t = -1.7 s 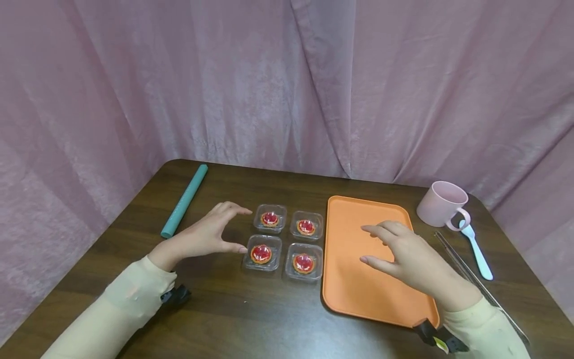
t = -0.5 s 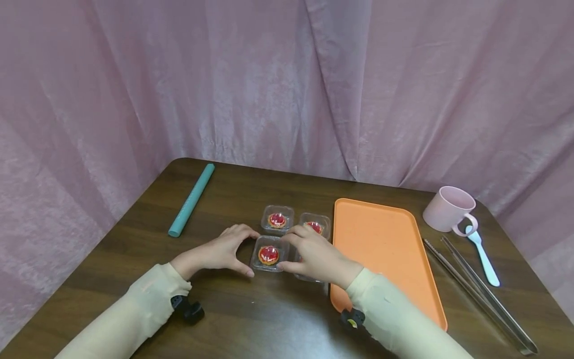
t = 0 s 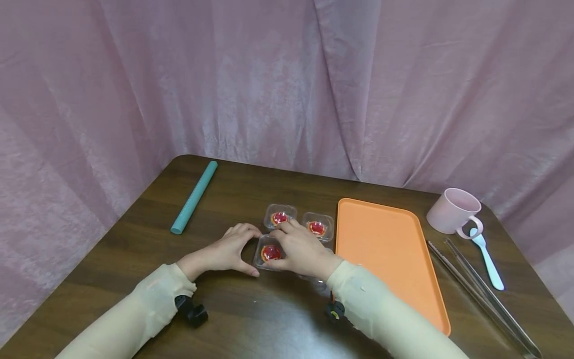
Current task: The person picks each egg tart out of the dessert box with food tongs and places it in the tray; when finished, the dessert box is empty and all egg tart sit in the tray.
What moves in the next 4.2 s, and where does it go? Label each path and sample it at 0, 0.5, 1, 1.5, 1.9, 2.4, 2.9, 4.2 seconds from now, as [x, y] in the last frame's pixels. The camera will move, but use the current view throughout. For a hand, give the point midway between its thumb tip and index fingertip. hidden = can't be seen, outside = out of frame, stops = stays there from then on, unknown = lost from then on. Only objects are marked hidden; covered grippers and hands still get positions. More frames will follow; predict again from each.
clear plastic lid: [272, 250] [271, 252] [271, 252] [272, 252] [272, 252] [274, 252] [276, 244] [292, 275]
left hand: [259, 256] [260, 256] [261, 255] [261, 254] [261, 256] [260, 253] [265, 245] [284, 273]
right hand: [265, 250] [262, 253] [262, 252] [261, 251] [261, 248] [269, 247] [285, 243] [298, 271]

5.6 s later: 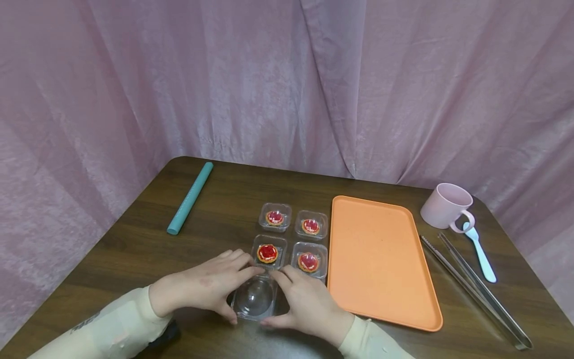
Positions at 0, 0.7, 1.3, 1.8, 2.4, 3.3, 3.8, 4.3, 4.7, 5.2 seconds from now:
clear plastic lid: [309, 259] [309, 259] [309, 259] [308, 260] [308, 258] [309, 258] [309, 256] [309, 259] [310, 265] [307, 280]
left hand: [249, 295] [263, 263] [287, 252] [289, 258] [290, 258] [291, 258] [292, 255] [299, 258] [303, 265] [299, 279]
right hand: [263, 296] [283, 270] [298, 254] [297, 257] [293, 257] [296, 254] [307, 249] [318, 255] [319, 261] [318, 277]

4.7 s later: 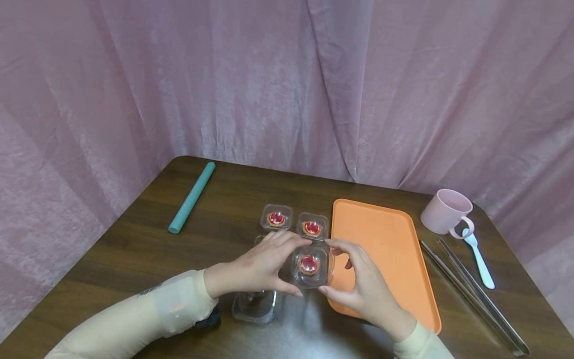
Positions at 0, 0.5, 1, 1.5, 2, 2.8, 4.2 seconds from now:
clear plastic lid: [311, 266] [308, 281] [303, 300] [300, 310] stops
left hand: [303, 266] [300, 280] [293, 299] [290, 308] [290, 309] [285, 280] [263, 206]
right hand: [320, 263] [319, 278] [308, 302] [305, 312] [305, 311] [311, 298] [296, 214]

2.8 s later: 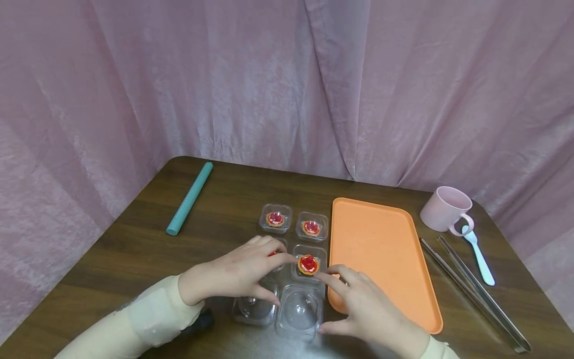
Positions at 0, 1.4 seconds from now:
left hand: [286, 280] [262, 206]
right hand: [312, 299] [296, 214]

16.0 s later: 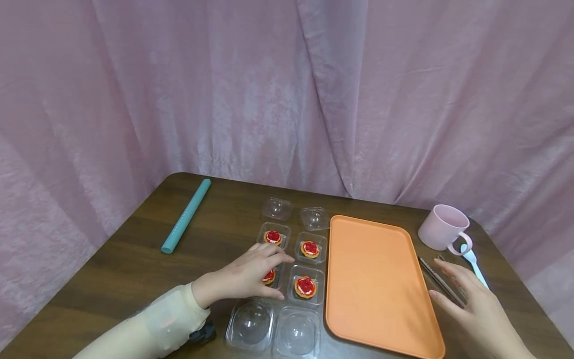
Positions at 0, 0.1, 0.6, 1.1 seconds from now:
right hand: [427, 275] [434, 279] [460, 288] [463, 298]

